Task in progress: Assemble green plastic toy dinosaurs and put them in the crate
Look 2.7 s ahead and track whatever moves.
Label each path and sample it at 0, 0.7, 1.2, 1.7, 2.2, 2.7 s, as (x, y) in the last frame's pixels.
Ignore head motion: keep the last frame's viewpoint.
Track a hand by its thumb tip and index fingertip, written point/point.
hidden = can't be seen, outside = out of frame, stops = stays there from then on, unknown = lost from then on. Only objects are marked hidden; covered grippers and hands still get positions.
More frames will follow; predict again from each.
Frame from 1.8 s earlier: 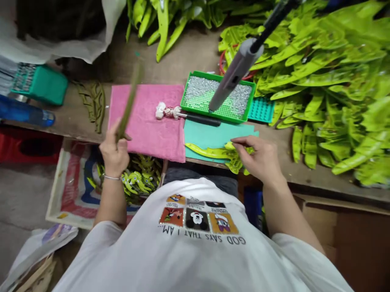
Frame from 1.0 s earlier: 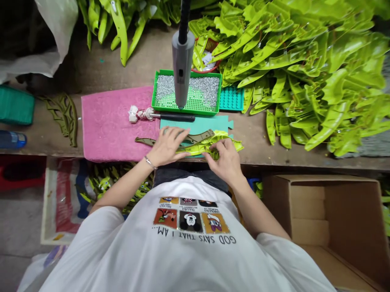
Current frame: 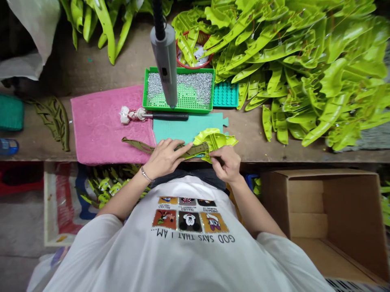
lime green dinosaur body half: (211, 142) (210, 140) (211, 139) (208, 140) (201, 147) (126, 60)
olive dinosaur spine strip: (166, 149) (169, 149) (169, 145) (168, 147) (168, 151) (74, 89)
left hand: (183, 157)/(192, 143) (185, 157)/(192, 143) (185, 153)/(192, 141) (186, 155)/(187, 131) (181, 160)/(184, 144) (109, 81)/(101, 67)
right hand: (212, 158)/(209, 158) (209, 155)/(204, 145) (207, 153)/(202, 145) (203, 155)/(202, 145) (202, 159)/(204, 147) (228, 140)/(225, 128)

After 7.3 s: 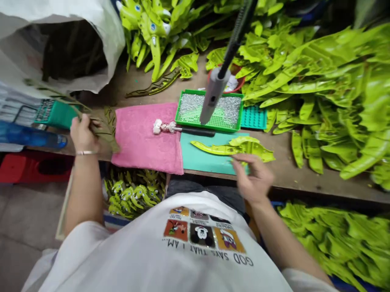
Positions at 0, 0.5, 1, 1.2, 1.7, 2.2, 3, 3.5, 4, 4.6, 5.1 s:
lime green dinosaur body half: (238, 148) (238, 148) (238, 148) (238, 145) (244, 147) (243, 147) (242, 146) (245, 146) (167, 88) (177, 67) (177, 67)
olive dinosaur spine strip: (138, 137) (190, 154) (194, 154) (182, 148) (194, 150) (201, 146) (200, 149) (203, 150) (121, 109) (140, 101) (146, 97)
lime green dinosaur body half: hidden hidden hidden hidden hidden hidden hidden hidden hidden (291, 71) (251, 129)
right hand: (230, 162)/(228, 158) (222, 157)/(213, 154) (231, 161)/(228, 150) (241, 155)/(238, 143) (252, 160)/(243, 154) (251, 159)/(240, 148) (246, 160)/(238, 146) (245, 162)/(242, 147) (250, 164)/(244, 152) (271, 79)/(265, 87) unknown

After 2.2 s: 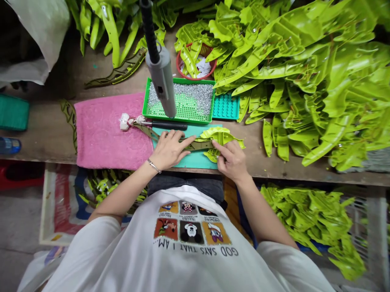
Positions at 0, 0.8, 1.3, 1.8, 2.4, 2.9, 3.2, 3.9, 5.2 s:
lime green dinosaur body half: (214, 140) (214, 139) (215, 140) (126, 77) (137, 50) stops
olive dinosaur spine strip: (174, 142) (174, 145) (176, 146) (75, 105) (101, 93) (108, 89) stops
lime green dinosaur body half: hidden hidden hidden hidden (258, 55) (219, 122) (204, 148) (204, 143) (207, 141)
olive dinosaur spine strip: hidden hidden hidden hidden hidden hidden (23, 97) (172, 150) (166, 149)
left hand: (188, 151)/(193, 137) (197, 149)/(201, 137) (193, 154)/(198, 139) (114, 101)/(109, 83) (120, 91)/(123, 81) unknown
right hand: (221, 153)/(210, 142) (217, 153)/(208, 140) (214, 157)/(208, 142) (218, 159)/(208, 148) (238, 64)/(234, 73) unknown

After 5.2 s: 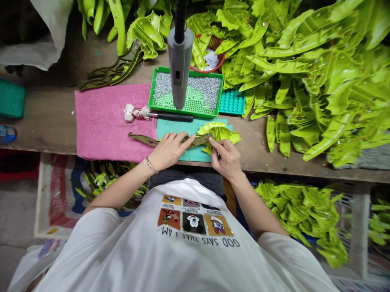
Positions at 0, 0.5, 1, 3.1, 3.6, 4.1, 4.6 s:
lime green dinosaur body half: (213, 135) (213, 134) (212, 134) (169, 37) stops
olive dinosaur spine strip: (171, 142) (168, 141) (170, 139) (124, 85) stops
lime green dinosaur body half: hidden hidden hidden (201, 140) (205, 138) (212, 138) (213, 136)
olive dinosaur spine strip: hidden hidden hidden hidden (83, 127) (159, 136) (166, 140)
left hand: (183, 148)/(194, 137) (180, 146)/(193, 137) (192, 145)/(201, 137) unknown
right hand: (215, 149)/(207, 139) (215, 151)/(206, 140) (213, 149)/(203, 140) (196, 148)/(177, 136) (206, 145)/(210, 146) (211, 150)/(213, 150) (212, 151)/(205, 138)

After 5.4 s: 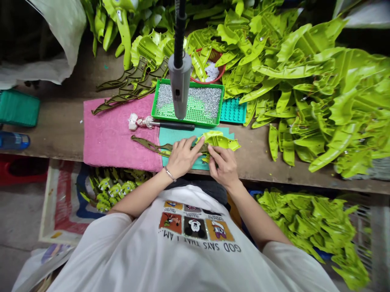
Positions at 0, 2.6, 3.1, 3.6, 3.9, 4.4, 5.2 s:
lime green dinosaur body half: hidden hidden hidden (187, 156) (195, 160) (204, 162) (215, 146)
olive dinosaur spine strip: hidden hidden hidden hidden (53, 123) (45, 114) (177, 151)
olive dinosaur spine strip: hidden hidden hidden (60, 117) (73, 131) (76, 129) (76, 129)

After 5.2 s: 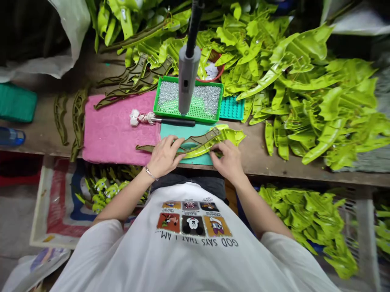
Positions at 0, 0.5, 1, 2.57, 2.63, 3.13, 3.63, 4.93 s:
lime green dinosaur body half: (216, 140) (220, 136) (222, 135) (168, 56) stops
olive dinosaur spine strip: (180, 145) (179, 145) (177, 145) (136, 71) (137, 75) hidden hidden hidden
lime green dinosaur body half: hidden hidden hidden (278, 86) (260, 112) (209, 147) (204, 146) (211, 140)
olive dinosaur spine strip: (60, 118) (60, 118) (60, 118) (60, 118) (60, 118) (58, 115) outside (170, 147)
left hand: (183, 154)/(185, 140) (184, 155)/(188, 140) (203, 148)/(207, 138) (145, 64)/(152, 52) (142, 66)/(151, 55) (65, 118)/(54, 115) (27, 130)/outside (194, 153)/(199, 140)
right hand: (212, 151)/(212, 151) (221, 149)/(216, 139) (219, 147)/(216, 137) (258, 112)/(260, 91) (244, 133)/(240, 112) (188, 157)/(172, 145) (234, 144)/(229, 133) (213, 153)/(206, 143)

